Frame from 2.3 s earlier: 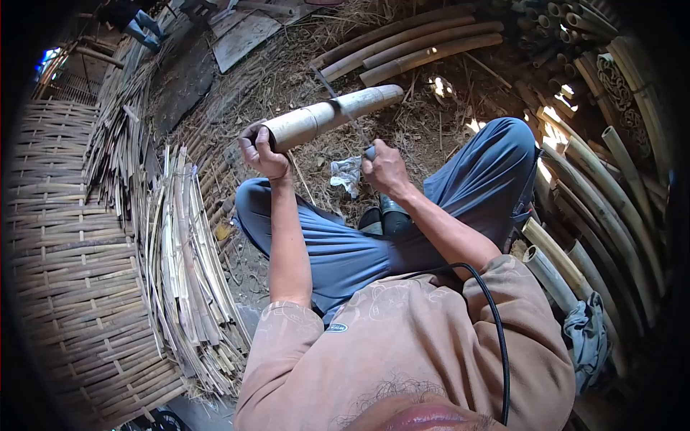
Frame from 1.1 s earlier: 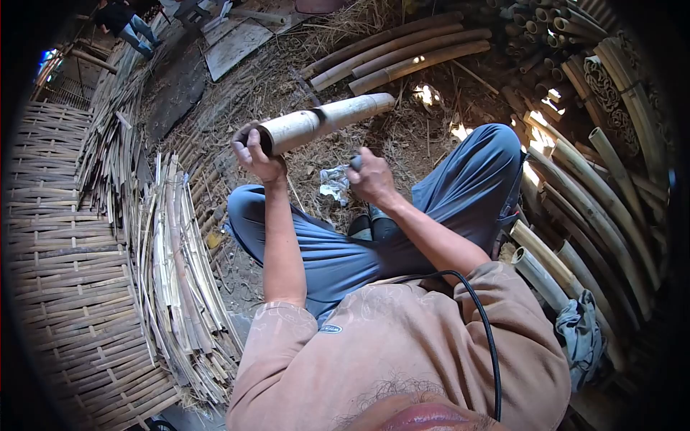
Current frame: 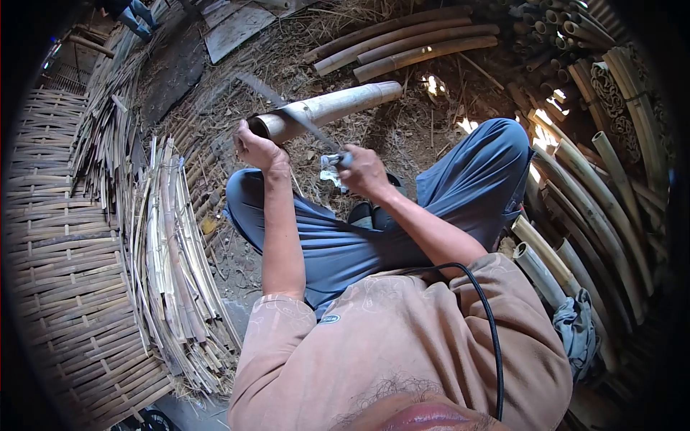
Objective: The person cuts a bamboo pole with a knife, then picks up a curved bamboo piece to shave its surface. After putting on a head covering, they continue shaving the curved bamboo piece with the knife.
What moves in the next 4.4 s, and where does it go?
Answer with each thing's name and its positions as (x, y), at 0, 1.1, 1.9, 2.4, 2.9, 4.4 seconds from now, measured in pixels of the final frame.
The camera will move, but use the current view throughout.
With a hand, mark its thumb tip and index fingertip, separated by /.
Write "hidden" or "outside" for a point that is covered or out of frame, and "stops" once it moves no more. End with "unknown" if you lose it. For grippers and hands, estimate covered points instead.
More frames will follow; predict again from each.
long knife with blue-grey handle: (304, 124) (329, 109) (321, 107) (359, 107) (370, 109) (308, 123)
short thick bamboo tube: (328, 107) (344, 103) (349, 106) (347, 106) (336, 105) (352, 107)
left hand: (238, 125)/(243, 120) (263, 110)/(273, 108) (271, 112)/(272, 110) (263, 114)/(267, 115) (247, 123)/(249, 123) (269, 119)/(276, 122)
right hand: (341, 166)/(346, 163) (361, 154)/(364, 150) (362, 154)/(364, 151) (371, 152)/(373, 149) (380, 153)/(386, 154) (351, 167)/(351, 163)

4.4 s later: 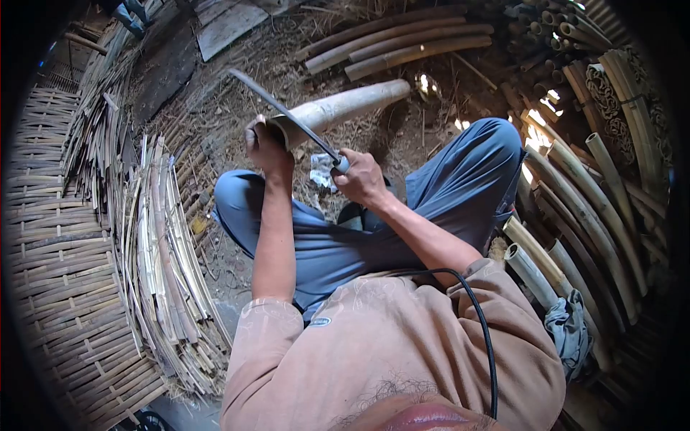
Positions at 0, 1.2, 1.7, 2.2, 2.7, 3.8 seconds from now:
long knife with blue-grey handle: (296, 123) (308, 119) (356, 107) (373, 110) (367, 116) (303, 119)
short thick bamboo tube: (342, 107) (349, 110) (350, 112) (345, 108) (339, 114) (356, 110)
left hand: (257, 119)/(265, 122) (265, 118)/(271, 119) (268, 114)/(275, 119) (258, 119)/(267, 115) (262, 122)/(298, 117) (281, 117)/(293, 124)
right hand: (340, 168)/(340, 163) (349, 167)/(352, 159) (371, 151)/(374, 146) (379, 149)/(384, 154) (376, 152)/(383, 152) (346, 162)/(351, 159)

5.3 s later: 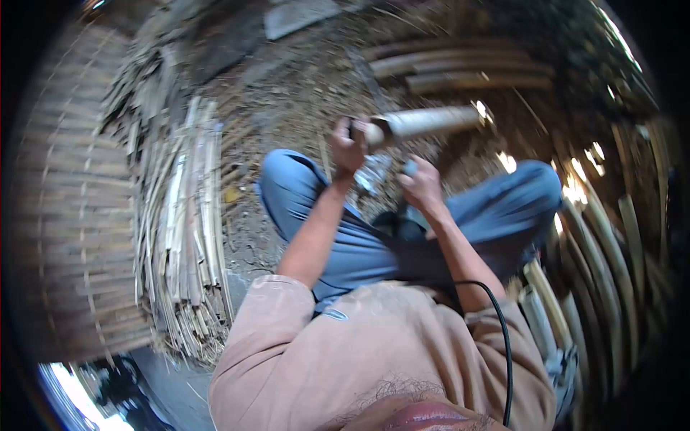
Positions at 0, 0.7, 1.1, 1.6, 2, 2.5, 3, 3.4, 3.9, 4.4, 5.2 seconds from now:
long knife with blue-grey handle: (383, 113) (412, 125) (389, 122) (380, 126) (406, 124) (375, 122) (393, 126) (390, 123) (413, 121) stops
short thick bamboo tube: (420, 122) (425, 124) (422, 123) (422, 124) (422, 123) (425, 123) (425, 127) (431, 129) (437, 131) (441, 131) (433, 129)
left hand: (363, 118)/(361, 132) (366, 115)/(360, 124) (352, 115)/(354, 130) (354, 116)/(354, 130) (355, 118)/(354, 112) (358, 121)/(360, 118) (368, 131)/(366, 121) (377, 140)/(372, 124) (390, 147)/(380, 125) (394, 145)/(379, 123) (382, 137)/(372, 121)
right hand: (406, 172)/(410, 166) (418, 171)/(419, 172) (404, 174)/(406, 173) (404, 178)/(407, 172) (411, 170)/(417, 168) (397, 176)/(402, 172) (412, 173)/(415, 169) (411, 177)/(415, 173) (423, 172)/(426, 170) stops

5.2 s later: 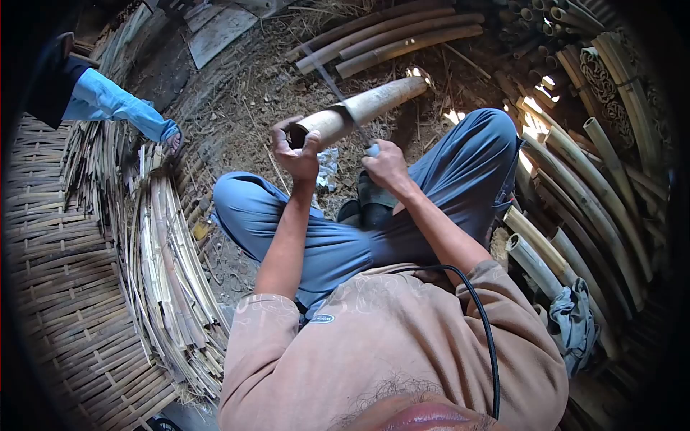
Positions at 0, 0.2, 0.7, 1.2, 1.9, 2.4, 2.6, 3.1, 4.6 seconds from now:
long knife with blue-grey handle: (345, 106) (347, 111) (366, 105) (341, 113) (306, 120) (347, 115) (328, 113) (328, 121) (363, 108)
short thick bamboo tube: (361, 109) (359, 110) (345, 108) (334, 119) (326, 123) (325, 122) (331, 120) (336, 121) (350, 123)
left hand: (313, 133)/(298, 120) (306, 134)/(293, 125) (281, 127)/(276, 127) (285, 134)/(276, 131) (293, 138)/(283, 132) (289, 138)/(279, 130) (305, 138)/(292, 127) (311, 143)/(297, 132) (331, 158)/(323, 138)
right hand: (367, 158)/(370, 154) (370, 155)/(372, 148) (376, 151)/(382, 148) (358, 155)/(369, 153) (338, 165)/(346, 164) (358, 157)/(363, 156) (353, 159)/(356, 148) (357, 165)/(359, 160) (382, 153)/(385, 151)

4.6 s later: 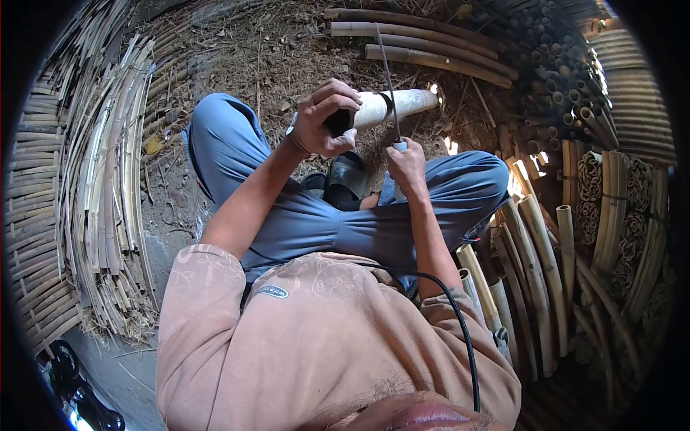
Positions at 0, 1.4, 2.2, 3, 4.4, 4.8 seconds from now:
long knife with blue-grey handle: (391, 97) (407, 106) (534, 213) (540, 208) hidden (619, 134)
short thick bamboo tube: (388, 106) (367, 81) (477, 115) stops
long curved pale bamboo pole: (551, 250) (551, 250) (551, 250) (557, 275) (599, 66) outside
left hand: (353, 128)/(359, 106) (325, 80)/(312, 79) (388, 236)/(416, 232) (387, 322)/(391, 296) (423, 64)/(438, 94) outside
right hand: (388, 146)/(389, 145) (384, 135)/(383, 144) (530, 216)/(528, 220) (544, 230)/(545, 228) unknown

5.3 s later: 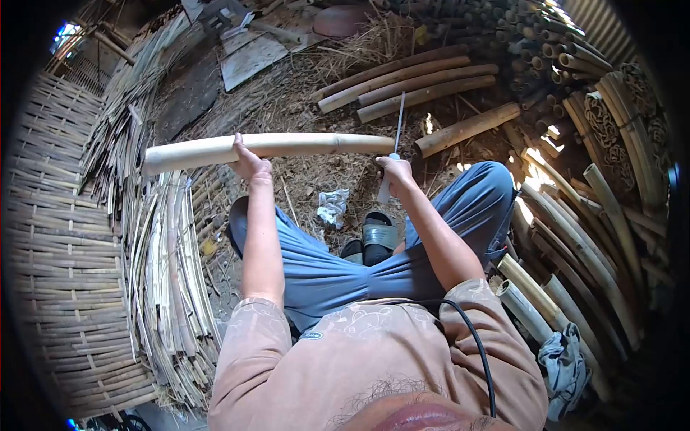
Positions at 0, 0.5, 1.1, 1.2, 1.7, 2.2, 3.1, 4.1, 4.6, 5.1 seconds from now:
long knife with blue-grey handle: (398, 138) (353, 147) (345, 155) (359, 152) (361, 153) (351, 156) (367, 162) (341, 159) (323, 163) (316, 163)
long curved pale bamboo pole: (278, 144) (287, 150) (281, 159) (279, 159) (279, 157) (276, 159) (282, 161) stops
left hand: (236, 134)/(228, 144) (227, 149)/(231, 143) (209, 159)/(212, 159) (210, 157)/(214, 159) (212, 150)/(208, 164) (213, 154)/(209, 175) (213, 158)/(214, 185) (218, 158)/(214, 185) (218, 158)/(216, 181) (219, 154)/(214, 177)
right hand: (376, 157)/(381, 166) (365, 183)/(372, 179) (354, 190)/(359, 188) (363, 186)/(369, 187) (365, 186)/(368, 186) (359, 190)/(363, 191) (363, 193)/(365, 196) (345, 197)/(348, 197) (337, 196)/(338, 196) (333, 197)/(336, 194)

